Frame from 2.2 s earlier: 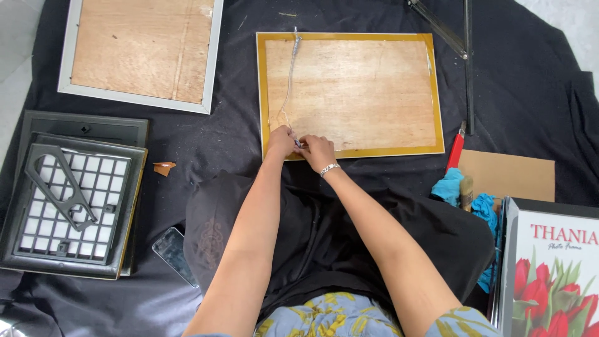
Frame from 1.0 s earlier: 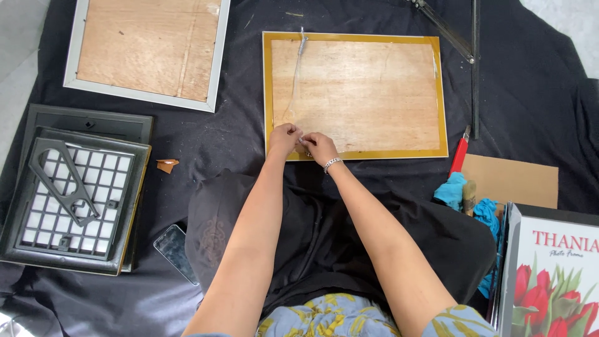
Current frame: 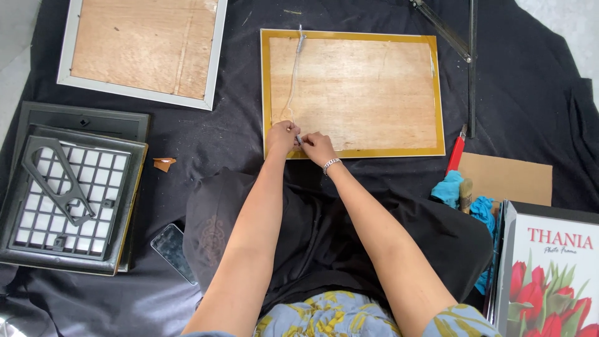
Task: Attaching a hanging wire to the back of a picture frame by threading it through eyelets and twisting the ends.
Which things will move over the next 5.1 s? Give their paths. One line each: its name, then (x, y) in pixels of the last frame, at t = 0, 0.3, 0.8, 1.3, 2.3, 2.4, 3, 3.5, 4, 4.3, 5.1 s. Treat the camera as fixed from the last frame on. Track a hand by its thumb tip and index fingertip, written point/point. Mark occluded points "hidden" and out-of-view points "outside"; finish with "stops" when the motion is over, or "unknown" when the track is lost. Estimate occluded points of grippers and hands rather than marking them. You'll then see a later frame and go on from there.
right hand: (301, 144)/(301, 142) (295, 152)/(302, 147) (304, 147)/(307, 147) (321, 141)/(322, 138) (303, 140)/(306, 138) (303, 139)/(308, 136) (303, 144)/(302, 143) (298, 150)/(303, 147) (303, 145)/(307, 144) (310, 138)/(314, 143) (306, 142)/(308, 140)

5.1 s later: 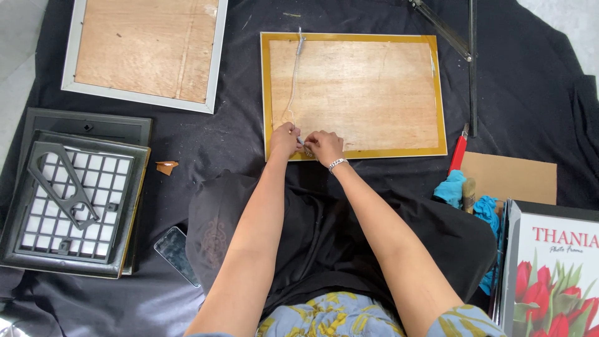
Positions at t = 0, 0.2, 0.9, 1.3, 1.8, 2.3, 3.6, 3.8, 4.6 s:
left hand: (297, 130)/(298, 133) (297, 131)/(299, 134) (302, 132)/(301, 134) (301, 130)/(300, 133) (298, 128)/(299, 130) (297, 128)/(298, 129) (297, 132)/(296, 132) (298, 143)/(297, 140) (299, 146)/(296, 141)

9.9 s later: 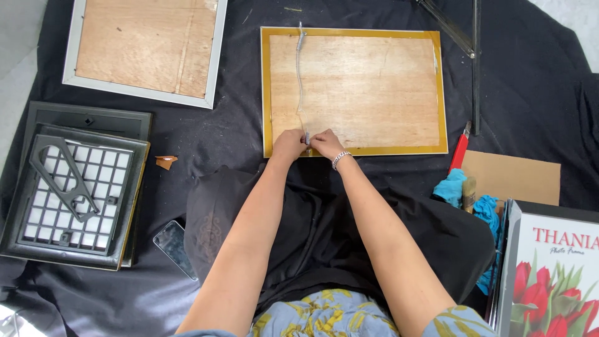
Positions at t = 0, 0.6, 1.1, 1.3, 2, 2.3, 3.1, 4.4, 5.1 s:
gray hanging wire: (300, 90) (302, 91) (303, 91) (302, 90) (305, 93) (296, 93) (287, 94) stops
left hand: (302, 147)/(302, 146) (301, 147)/(300, 146) (304, 142)/(304, 143) (296, 130)/(300, 125) (309, 132)/(307, 130) (304, 129)/(301, 127) (301, 121)/(297, 121) (304, 154)/(306, 148) (305, 151)/(305, 149)

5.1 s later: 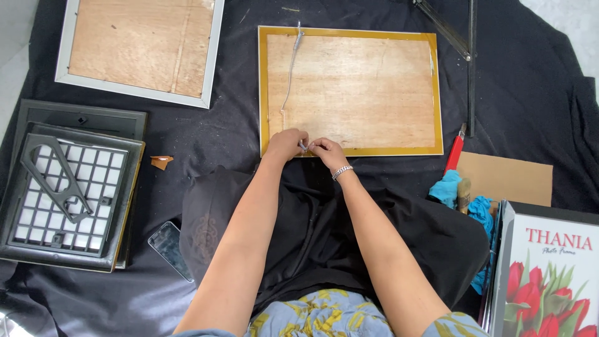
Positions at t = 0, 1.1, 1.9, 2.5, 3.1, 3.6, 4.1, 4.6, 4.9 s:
gold-trimmed picture frame: (350, 92) (350, 92) (350, 92) (350, 92) (349, 92) (348, 91) (338, 88) (332, 99) (336, 98)
gray hanging wire: (288, 90) (285, 89) (279, 84) (260, 84) (265, 90) (265, 90) (254, 86) (245, 87) (250, 83)
left hand: (302, 151)/(303, 148) (294, 131)/(293, 134) (282, 102)/(270, 90) (260, 86)/(253, 83) (261, 102)/(252, 99) (275, 135)/(256, 125) (259, 128)/(240, 124) (240, 111)/(224, 119) (244, 105)/(227, 113)
right hand: (310, 147)/(308, 145) (299, 142)/(298, 138) (295, 151)/(295, 140) (294, 140)/(299, 131) (297, 132)/(299, 125) (392, 131)/(393, 128) (415, 136)/(434, 135) (421, 139)/(420, 153) (421, 139)/(429, 149)

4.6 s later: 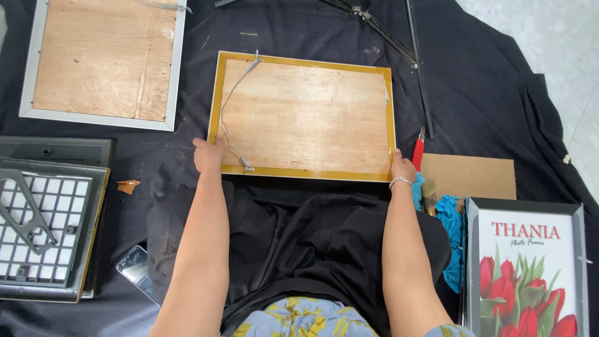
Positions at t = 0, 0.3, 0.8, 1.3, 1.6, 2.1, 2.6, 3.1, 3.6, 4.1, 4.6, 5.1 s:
gold-trimmed picture frame: (304, 117) (308, 115) (311, 126) (313, 119) (318, 105) (320, 105) (323, 99) (323, 106) (314, 112) (311, 123) (312, 119) (309, 115)
gray hanging wire: (221, 112) (224, 108) (221, 116) (218, 112) (232, 100) (234, 95) (243, 40) (243, 46) hidden hidden hidden hidden
left hand: (218, 136)/(204, 145) (221, 130)/(206, 138) (210, 133)/(200, 130) (204, 113)/(208, 118) (210, 118)/(205, 102) (205, 108)/(202, 97) (192, 67)/(191, 56) (224, 119)/(208, 104) (213, 113)/(213, 113) (223, 128)/(218, 128) (226, 132)/(208, 122) (228, 123)/(219, 119)
right hand: (396, 148)/(398, 161) (395, 148)/(404, 157) (410, 159)/(423, 167) (456, 143)/(450, 145) (466, 130)/(498, 111) (420, 113)/(428, 107) (425, 122)/(437, 105) (412, 127)/(426, 119) (402, 143)/(407, 142) (399, 150)/(407, 142) (400, 152)/(397, 146) (404, 179)/(405, 179)

